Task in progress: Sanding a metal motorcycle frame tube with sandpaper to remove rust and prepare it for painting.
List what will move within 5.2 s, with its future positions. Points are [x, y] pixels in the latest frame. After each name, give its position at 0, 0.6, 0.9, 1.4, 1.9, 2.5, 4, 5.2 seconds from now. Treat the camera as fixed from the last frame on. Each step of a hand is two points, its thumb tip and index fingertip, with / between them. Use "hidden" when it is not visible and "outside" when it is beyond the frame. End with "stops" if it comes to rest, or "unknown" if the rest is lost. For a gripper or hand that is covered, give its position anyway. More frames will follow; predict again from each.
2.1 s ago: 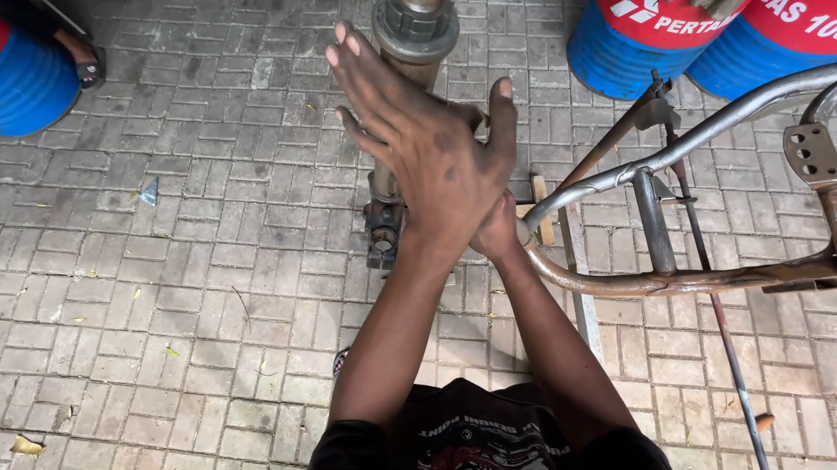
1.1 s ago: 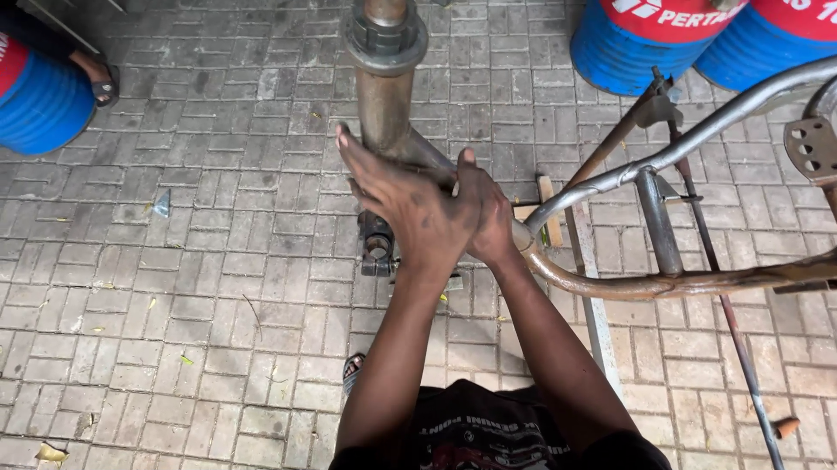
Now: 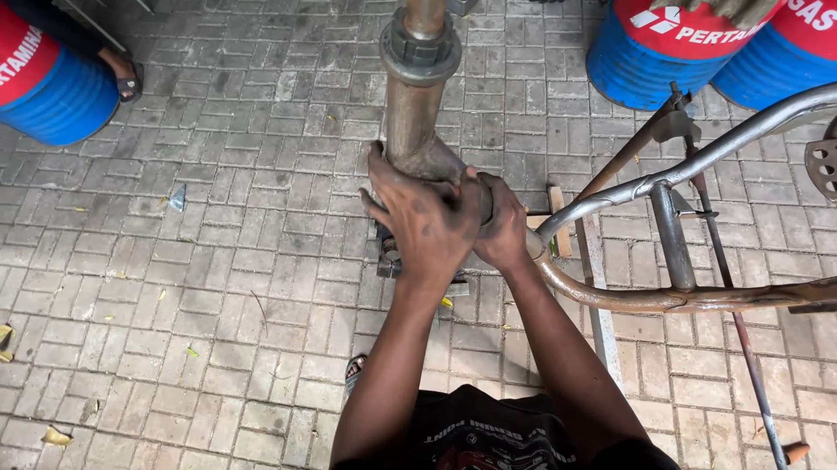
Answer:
folded reddish-brown sandpaper: [439, 192] [434, 201] [436, 199] [440, 196] [443, 193] [469, 213] [458, 162] [493, 212]
left hand: [471, 176]/[382, 144] [480, 180]/[380, 162] [502, 96]/[382, 69] [490, 115]/[377, 92] [497, 209]/[453, 163] [470, 242]/[444, 164] [463, 103]/[437, 117] [441, 124]/[425, 130]
right hand: [449, 222]/[474, 183] [462, 196]/[471, 179] [449, 200]/[473, 163] [439, 209]/[473, 152] [496, 207]/[474, 173] [487, 199]/[485, 195] [416, 221]/[459, 127] [433, 245]/[485, 187]

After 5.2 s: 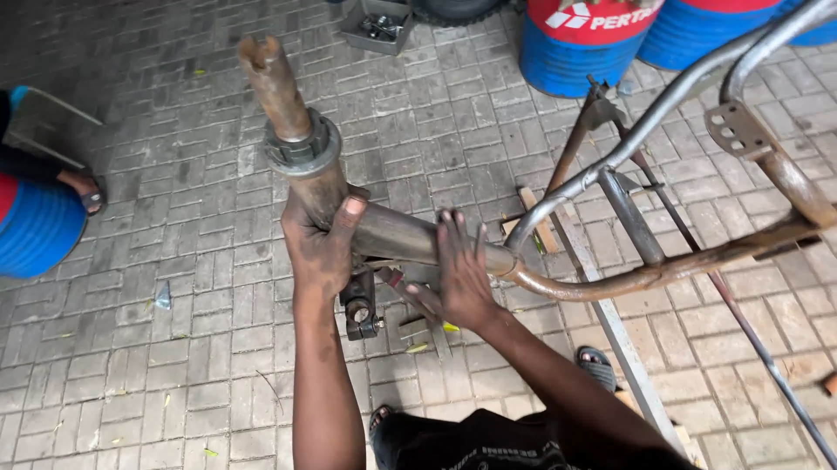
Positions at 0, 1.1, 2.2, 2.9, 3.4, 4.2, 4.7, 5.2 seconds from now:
folded reddish-brown sandpaper: [452, 244] [429, 223] [437, 230] [433, 230] [461, 232] [459, 213] [426, 224] [423, 222]
left hand: [361, 192]/[352, 199] [387, 173]/[366, 183] [377, 171]/[359, 180] [383, 173]/[361, 183] [373, 171]/[353, 174] [379, 172]/[355, 181] stops
right hand: [406, 289]/[437, 223] [420, 249]/[401, 241] [426, 261]/[404, 240] [425, 264]/[405, 238] [448, 266]/[430, 240] [444, 262]/[439, 202] [399, 266]/[400, 223] [418, 244]/[394, 235]

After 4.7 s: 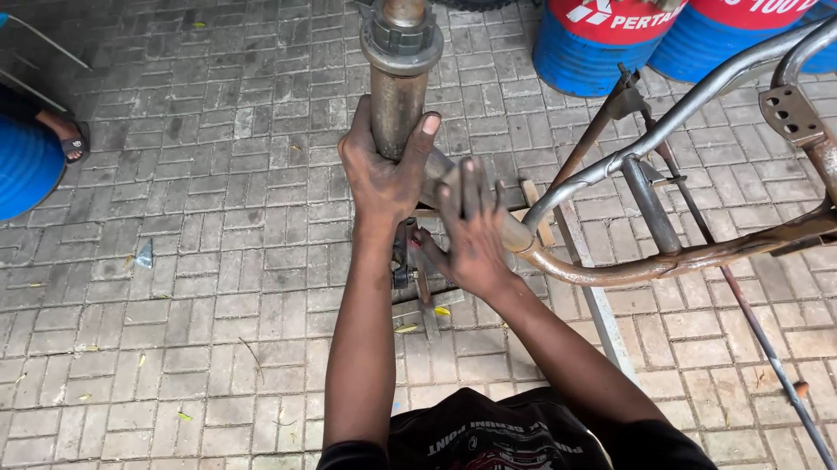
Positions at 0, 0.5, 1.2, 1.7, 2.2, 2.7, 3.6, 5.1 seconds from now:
folded reddish-brown sandpaper: [458, 191] [448, 192] [471, 215] [477, 210] [466, 203] [467, 203] [458, 205] [430, 166]
left hand: [432, 114]/[406, 126] [437, 115]/[410, 125] [437, 121]/[414, 121] [422, 125]/[415, 123] [397, 128]/[414, 121] [395, 122]/[414, 125] [398, 122]/[415, 124] [349, 145]/[404, 119]
right hand: [421, 233]/[437, 184] [439, 215]/[417, 201] [459, 239]/[444, 215] [463, 227]/[447, 215] [452, 223]/[440, 209] [460, 225]/[440, 207] [453, 231]/[428, 208] [418, 231]/[407, 161]

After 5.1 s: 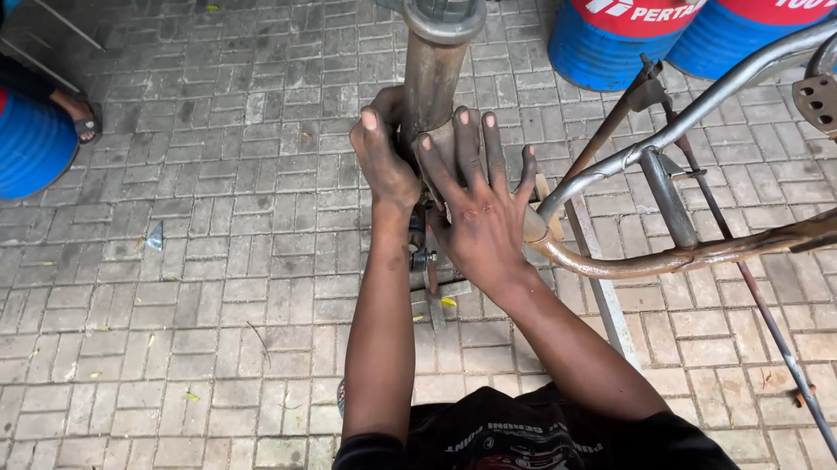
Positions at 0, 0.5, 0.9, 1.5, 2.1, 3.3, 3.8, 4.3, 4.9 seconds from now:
folded reddish-brown sandpaper: [446, 148] [446, 152] [448, 147] [437, 163] [458, 159] [476, 108] [454, 139] [443, 147] [462, 126]
left hand: [369, 121]/[422, 97] [365, 118]/[418, 92] [369, 116]/[421, 93] [357, 112]/[414, 99] [354, 108]/[421, 102] [352, 119]/[421, 102] [352, 113]/[419, 98] stops
right hand: [431, 214]/[423, 142] [429, 222]/[424, 152] [441, 201]/[428, 143] [438, 207]/[411, 157] [455, 168]/[485, 126] [465, 129]/[447, 140] [433, 181]/[426, 175] [435, 175]/[425, 176] [464, 142]/[453, 138]

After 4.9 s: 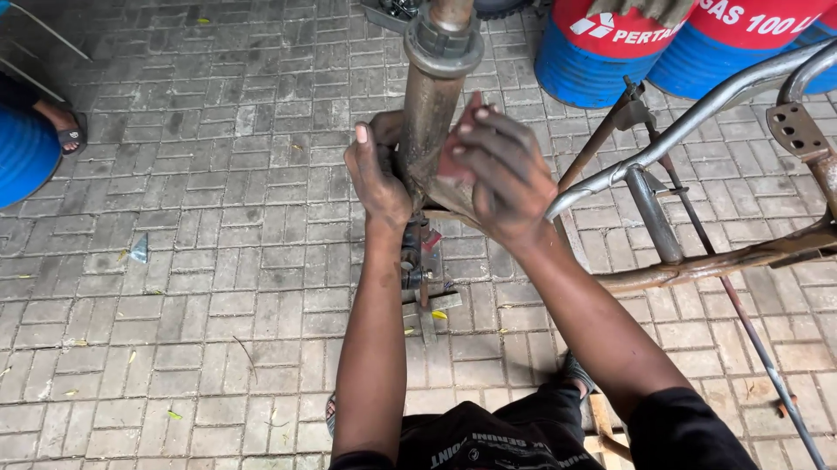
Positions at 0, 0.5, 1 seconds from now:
folded reddish-brown sandpaper: [459, 144] [455, 144] [430, 160]
right hand: [461, 159]/[450, 154] [443, 172]/[442, 161] [440, 147]/[432, 142]

